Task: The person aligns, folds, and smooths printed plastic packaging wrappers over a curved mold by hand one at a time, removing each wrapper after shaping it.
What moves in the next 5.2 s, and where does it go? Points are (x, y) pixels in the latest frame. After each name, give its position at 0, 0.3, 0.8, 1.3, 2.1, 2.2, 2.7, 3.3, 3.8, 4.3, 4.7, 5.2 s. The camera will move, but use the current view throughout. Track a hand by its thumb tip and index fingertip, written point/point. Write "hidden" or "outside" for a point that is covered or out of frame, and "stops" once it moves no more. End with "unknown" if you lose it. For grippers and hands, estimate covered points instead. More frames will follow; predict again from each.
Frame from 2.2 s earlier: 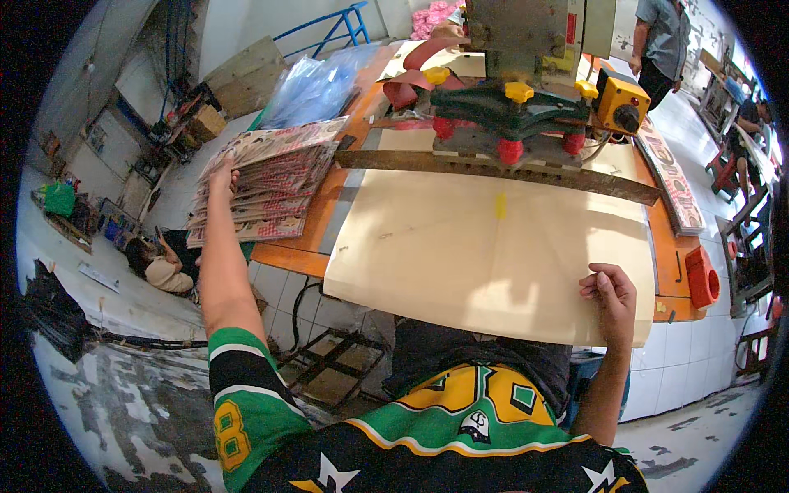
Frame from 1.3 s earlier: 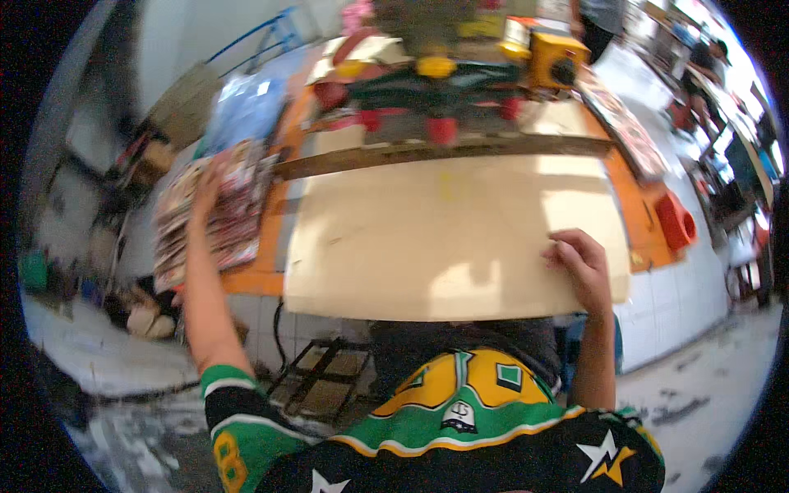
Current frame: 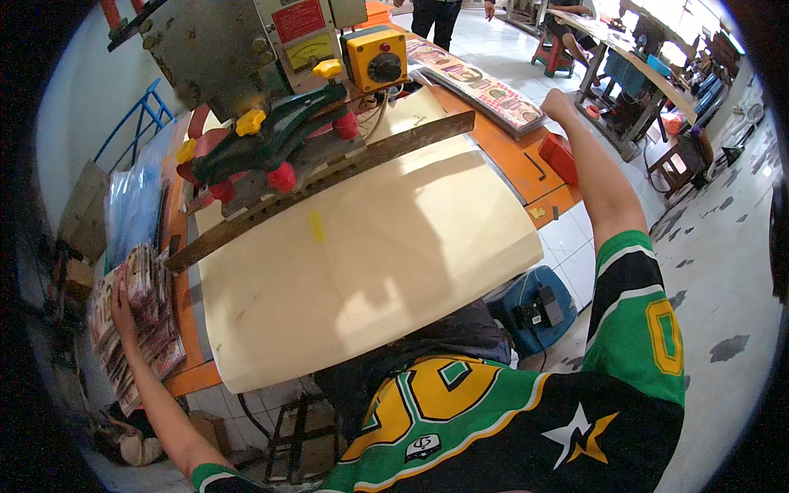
long printed plastic wrapper: (478, 85) (478, 85) (478, 85) (470, 78) (532, 34) (549, 36) (474, 144) (349, 259) (343, 260) (350, 265) (350, 253) (340, 241)
left hand: (121, 285)/(119, 274) (119, 290)/(117, 279) (121, 284)/(121, 272) (117, 293)/(117, 283) (105, 292)/(102, 278) (104, 294)/(101, 278) (199, 313)/(217, 255) (191, 323)/(187, 286) (185, 302)/(194, 295) (188, 297)/(196, 298) (193, 301)/(200, 297) (175, 317)/(184, 318)
right hand: (544, 104)/(550, 103) (541, 102)/(547, 101) (543, 109)/(550, 109) (533, 84)/(531, 90) (639, 83)/(635, 75) (657, 102)/(656, 92) (648, 155)/(636, 148) (477, 162)/(458, 162) (453, 166)/(440, 171) (453, 165)/(444, 175) (462, 162)/(451, 167) (482, 158)/(473, 163)

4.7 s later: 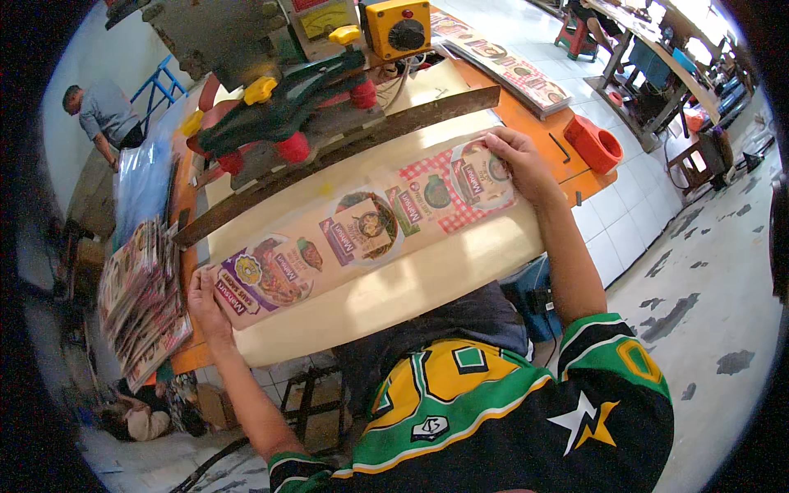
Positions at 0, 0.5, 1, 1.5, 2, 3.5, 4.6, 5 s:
long printed plastic wrapper: (367, 226) (358, 213) (362, 212) (361, 210) (358, 206) (361, 194) stops
left hand: (204, 272)/(211, 269) (185, 290)/(194, 291) (186, 297)/(193, 294) (181, 285)/(188, 282) (206, 286)/(212, 292) (228, 251)/(226, 246) stops
right hand: (488, 139)/(477, 143) (510, 136)/(500, 141) (516, 128)/(499, 138) (513, 119)/(496, 126) (497, 150)/(490, 150) (473, 145)/(472, 140) stops

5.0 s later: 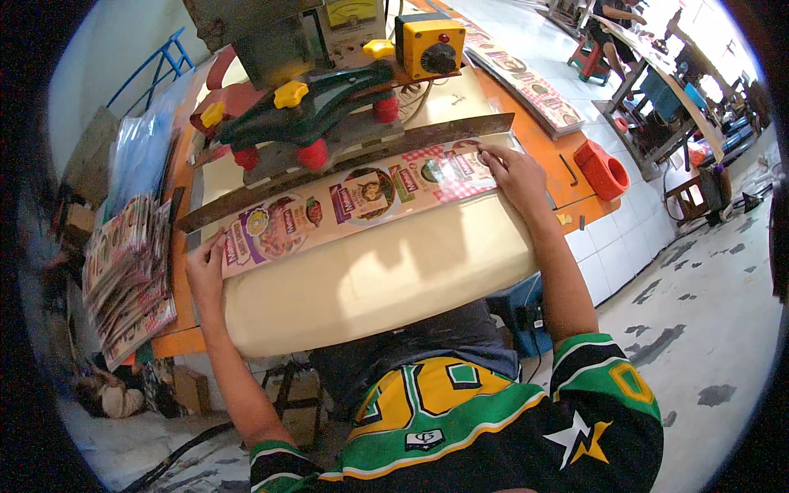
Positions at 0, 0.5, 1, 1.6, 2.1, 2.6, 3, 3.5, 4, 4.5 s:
long printed plastic wrapper: (365, 195) (358, 199) (353, 197) (352, 198) (349, 198) (350, 201) (360, 197) stops

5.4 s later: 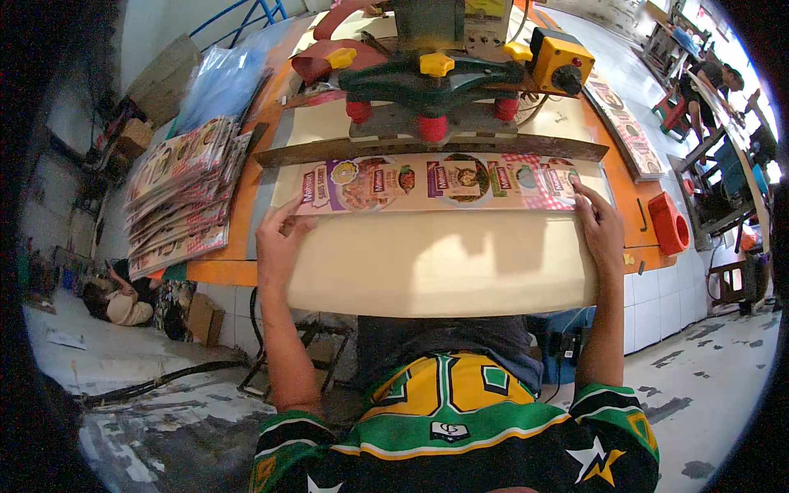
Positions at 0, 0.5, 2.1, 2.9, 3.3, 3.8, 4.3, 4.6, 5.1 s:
right hand: (580, 197)/(578, 185) (570, 212)/(576, 189) (567, 214)/(576, 192) (568, 213)/(576, 191) stops

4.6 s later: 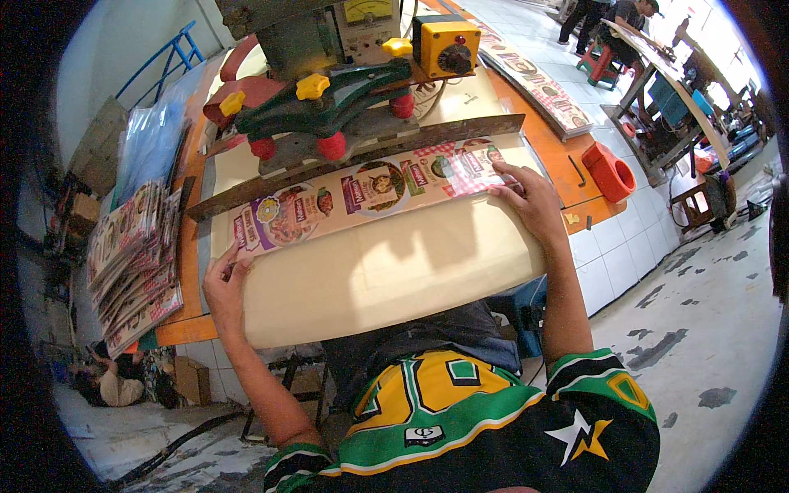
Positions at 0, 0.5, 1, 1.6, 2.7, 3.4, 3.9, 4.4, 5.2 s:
left hand: (249, 257)/(235, 243) (246, 254)/(233, 239) (235, 230)/(232, 218) (235, 230)/(232, 215) (234, 227)/(228, 216) (235, 227)/(230, 214) (236, 226)/(230, 214) (236, 226)/(226, 219) (228, 226)/(225, 223)
right hand: (495, 191)/(500, 166) (499, 186)/(501, 165) (491, 159)/(492, 147) (491, 156)/(492, 147) stops

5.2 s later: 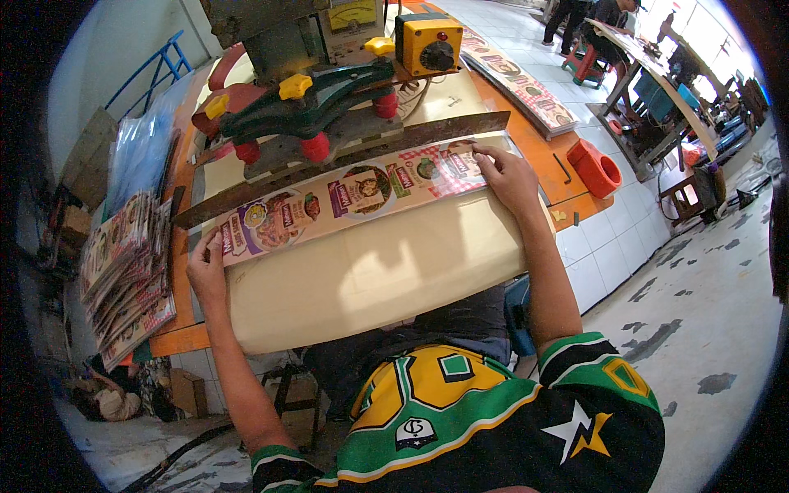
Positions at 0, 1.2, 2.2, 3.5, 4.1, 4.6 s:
left hand: (218, 236)/(214, 233) (223, 236)/(216, 224) (225, 238)/(218, 229) (174, 258)/(191, 260) (185, 256)/(181, 239) (187, 252)/(167, 236)
right hand: (481, 157)/(479, 150) (485, 154)/(486, 149) (494, 155)/(490, 149) (529, 150)/(534, 119) (538, 153)/(542, 109) (526, 150)/(533, 110)

